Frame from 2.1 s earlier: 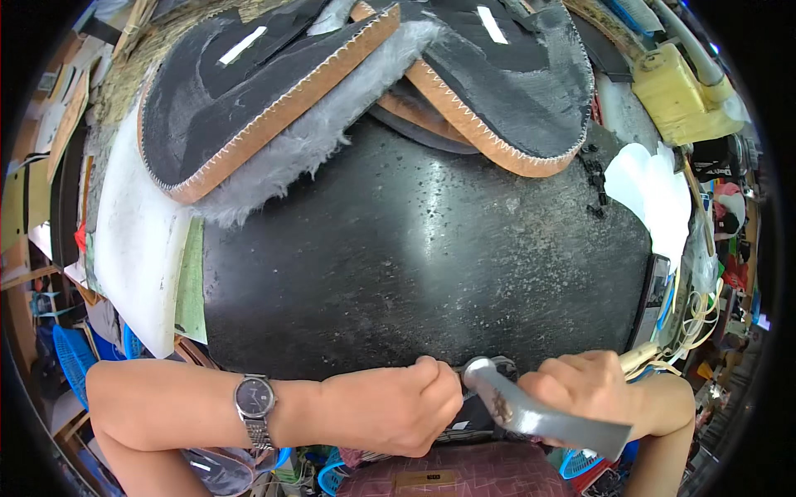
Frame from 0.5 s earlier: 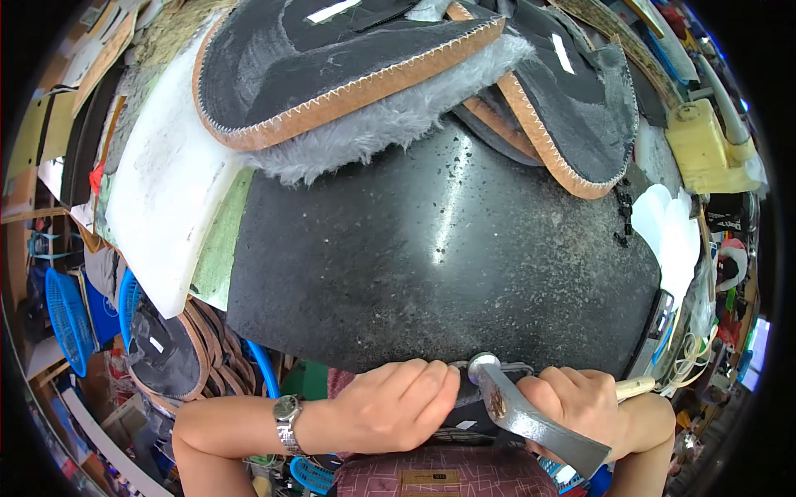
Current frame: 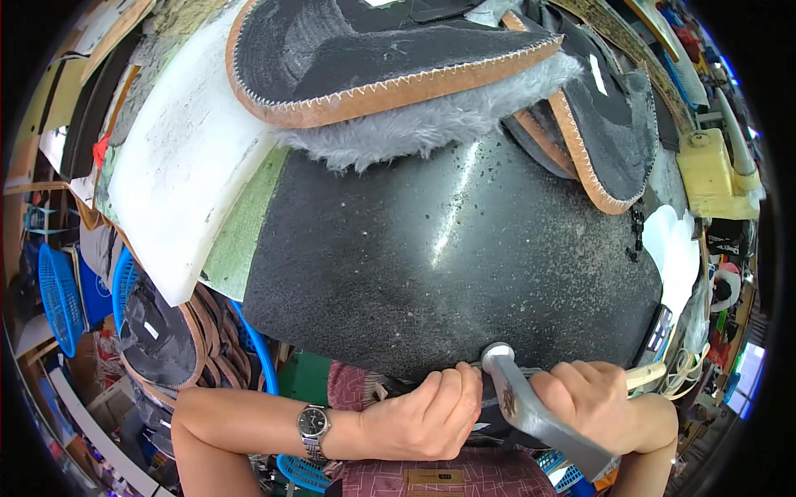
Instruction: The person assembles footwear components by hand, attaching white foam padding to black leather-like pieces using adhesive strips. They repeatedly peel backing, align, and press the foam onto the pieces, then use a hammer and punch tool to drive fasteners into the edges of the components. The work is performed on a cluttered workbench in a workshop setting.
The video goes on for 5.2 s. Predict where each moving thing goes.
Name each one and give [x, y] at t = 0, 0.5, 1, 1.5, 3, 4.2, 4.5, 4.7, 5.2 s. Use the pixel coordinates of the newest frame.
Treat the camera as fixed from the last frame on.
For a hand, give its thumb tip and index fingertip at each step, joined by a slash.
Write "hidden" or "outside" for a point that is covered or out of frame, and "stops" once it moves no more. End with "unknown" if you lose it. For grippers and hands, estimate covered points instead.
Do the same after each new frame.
metal hammer with wooden handle: [537, 413] [532, 415] [537, 412] [535, 408] [631, 97] [565, 412] [571, 401] stops
black fur-lined shoe upper with tan trim: [488, 420] [493, 428] [490, 412] [499, 420] [606, 113] stops
black fur-lined shoe upper with tan trim: [373, 60] [373, 60] [373, 60] [373, 60] [375, 41] [518, 399] [497, 395] [499, 406] [505, 405]
left hand: [464, 393]/[464, 376] [468, 398]/[475, 373] [460, 394]/[465, 377] [464, 387]/[462, 377] outside [510, 363]/[517, 325] [481, 363]/[503, 346] [481, 379]/[507, 363] [483, 381]/[497, 356]
right hand: [546, 409]/[544, 382] [541, 410]/[540, 386] [540, 406]/[540, 383] [547, 404]/[541, 384] [609, 114]/[607, 107] [552, 416]/[565, 398] [558, 405]/[572, 385] [563, 406]/[575, 389] [564, 401]/[570, 378]

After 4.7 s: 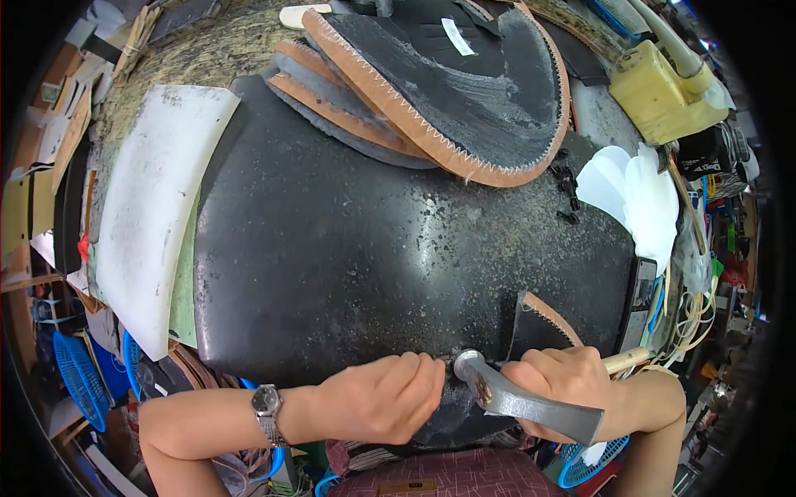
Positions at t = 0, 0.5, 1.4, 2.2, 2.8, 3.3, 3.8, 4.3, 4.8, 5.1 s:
metal hammer with wooden handle: [525, 400] [521, 395] [564, 330] [533, 393] [520, 401] [505, 409] [495, 418] [480, 422] [483, 420] [489, 407]
black fur-lined shoe upper with tan trim: [466, 408] [471, 405] [509, 397] [447, 402] [467, 421] [457, 422] [450, 425] [433, 424] [436, 427] [443, 416]
left hand: [417, 386]/[436, 368] [417, 388]/[424, 363] [462, 394]/[473, 379] [425, 374]/[444, 349] [429, 386]/[443, 363] [412, 403]/[428, 378] [386, 409]/[398, 389] [364, 405]/[366, 386] [384, 394]/[382, 378] [386, 390]/[385, 366]
right hand: [517, 402]/[523, 383] [515, 397]/[511, 372] [530, 344]/[538, 333] [514, 397]/[521, 371] [522, 394]/[517, 369] [512, 402]/[506, 379] [495, 413]/[493, 397] [481, 415]/[474, 399] [482, 419]/[465, 390] [485, 416]/[477, 380]

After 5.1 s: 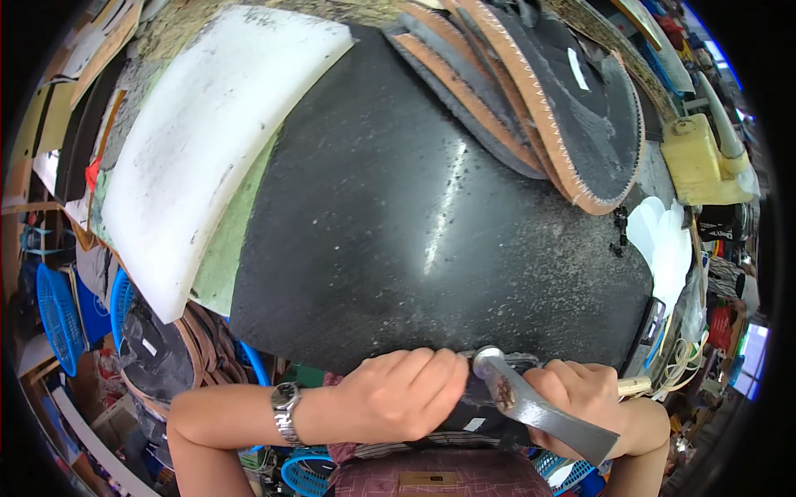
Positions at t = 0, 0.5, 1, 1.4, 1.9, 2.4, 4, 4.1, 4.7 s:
metal hammer with wooden handle: [537, 408] [529, 404] [532, 403] [540, 397] [530, 405] [515, 408] [705, 248] stops
black fur-lined shoe upper with tan trim: [475, 415] [478, 418] [473, 408] [480, 411] [486, 421] [490, 430] [456, 69] [457, 63] [405, 255]
left hand: [443, 385]/[450, 360] [444, 382]/[451, 359] [442, 384]/[451, 360] [451, 392]/[454, 368] [452, 395]/[454, 363] [450, 423]/[452, 396] outside/[428, 6] outside [427, 165]/[427, 31]
right hand: [529, 416]/[533, 382] [541, 396]/[533, 369] [531, 398]/[531, 373] [537, 396]/[535, 369] [539, 395]/[530, 372] [514, 389]/[516, 375] [545, 45]/[557, 28] [542, 38]/[560, 29] [520, 428]/[536, 415]

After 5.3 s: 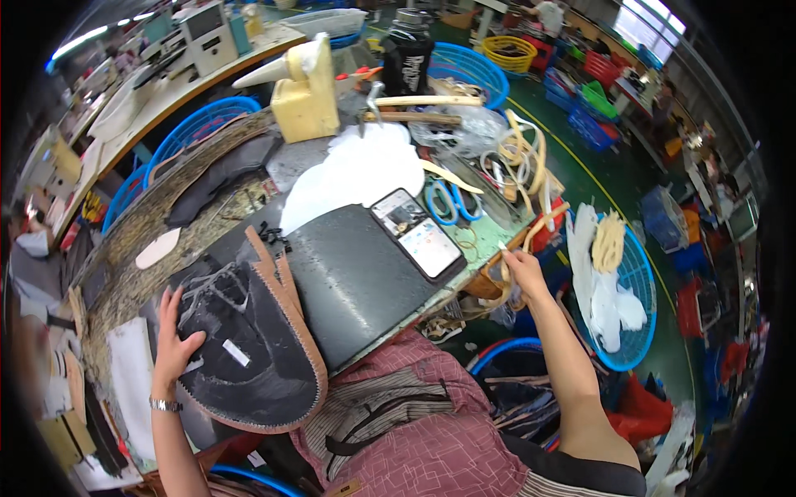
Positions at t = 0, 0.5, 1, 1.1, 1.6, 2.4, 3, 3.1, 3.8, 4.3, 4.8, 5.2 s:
black fur-lined shoe upper with tan trim: hidden [262, 314] [250, 310] [239, 312] [224, 317] [224, 317] [224, 317] [224, 317] [246, 352] [256, 355] [276, 341] [295, 339]
black fur-lined shoe upper with tan trim: [249, 354] [307, 393] [313, 392] [320, 390] [324, 395] [321, 392] [319, 411] [321, 404] [316, 409] stops
black fur-lined shoe upper with tan trim: hidden [262, 297] [247, 294] [237, 296] [222, 305] stops
black fur-lined shoe upper with tan trim: hidden [235, 283] [223, 286] [214, 288] [204, 295] stops
white adhesive tape strip with tan backing: [512, 248] [506, 247] [469, 212] [281, 303] [168, 347] [196, 305] [176, 339] [172, 286] [191, 334] [204, 328] [224, 303] [240, 296]
left hand: [204, 335]/[178, 289] [260, 376]/[225, 315] [256, 380]/[228, 340] [255, 379]/[229, 348] [255, 370]/[245, 341] [265, 344]/[255, 331] [279, 352]/[270, 336] [271, 363]/[266, 344] [254, 364]/[243, 332] [247, 352]/[243, 337] [270, 336]/[263, 326] [286, 328]/[285, 317]
right hand: [502, 250]/[504, 264] [512, 250]/[515, 258] [509, 224]/[513, 233] [446, 321]/[435, 310] [264, 359]/[261, 353] [340, 310]/[335, 290] [311, 375]/[310, 363] [342, 313]/[345, 304] [266, 349]/[262, 344] [291, 348]/[294, 341] [345, 326]/[345, 312] [344, 317]/[346, 299]

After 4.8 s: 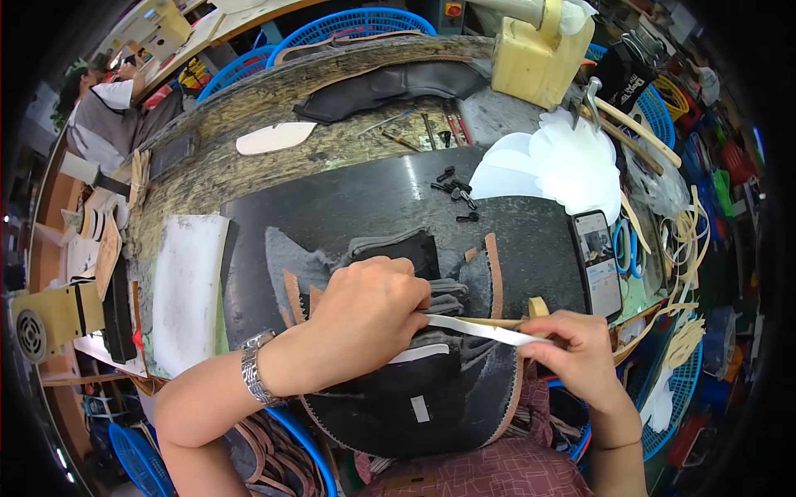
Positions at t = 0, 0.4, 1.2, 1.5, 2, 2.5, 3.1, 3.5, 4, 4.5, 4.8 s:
black fur-lined shoe upper with tan trim: [435, 333] [451, 334] [471, 359] [236, 273] [228, 253] stops
black fur-lined shoe upper with tan trim: [420, 400] [420, 400] [412, 422] [190, 357] [197, 315] stops
black fur-lined shoe upper with tan trim: [448, 292] [448, 292] [448, 292] [448, 292] [403, 376] [408, 389] [408, 389] [421, 401] [428, 405] [420, 403] [406, 389]
black fur-lined shoe upper with tan trim: [398, 252] [398, 252] [398, 252] [398, 252] [398, 252] [398, 252] [398, 252] [398, 252] [398, 252] [398, 252] [382, 300]
white adhesive tape strip with tan backing: [491, 329] [492, 321] [626, 329] [603, 381] [436, 356] [405, 340] [443, 346] [481, 347] [484, 353] [563, 298] [536, 324]
left hand: [424, 321]/[419, 303] [446, 316]/[447, 301] [369, 422]/[366, 374] [146, 312]/[133, 262] [389, 342]/[383, 302] [394, 357]/[399, 316] [405, 337]/[402, 314] [444, 347]/[444, 321] [448, 353]/[450, 334] [419, 356]/[424, 309] [360, 320]/[357, 278]
right hand: [519, 345]/[521, 328] [518, 332]/[526, 311] [615, 359]/[626, 357] [592, 401]/[597, 385] [441, 366]/[432, 355] [414, 349]/[408, 340] [473, 365]/[473, 351] [511, 359]/[517, 345] [469, 361]/[484, 345] [560, 326]/[572, 315] [533, 344]/[559, 334]

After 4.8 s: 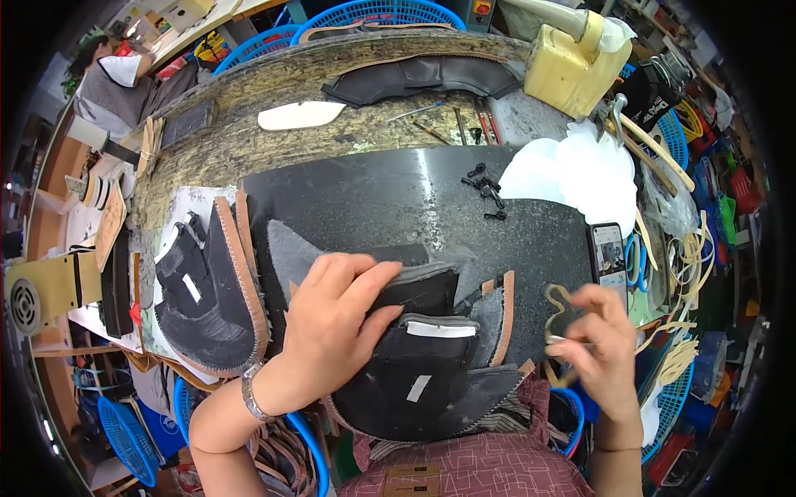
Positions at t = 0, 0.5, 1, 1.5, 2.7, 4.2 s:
black fur-lined shoe upper with tan trim: [417, 291] [402, 295] [390, 306] [401, 302] [440, 300] [232, 243]
black fur-lined shoe upper with tan trim: [392, 252] [392, 252] [392, 252] [392, 252] [392, 252] [450, 377]
white adhesive tape strip with tan backing: [555, 326] [542, 405] [404, 286] [437, 294] [464, 312] [608, 376]
left hand: [387, 309]/[391, 266] [471, 403]/[491, 383] [383, 300]/[393, 263] [382, 292]/[386, 265] [440, 273]/[432, 266] [425, 346]/[433, 319]
right hand: [551, 345]/[575, 337] [646, 374]/[624, 382] [414, 297]/[406, 290] [458, 311]/[454, 296] [475, 340]/[480, 328] unknown

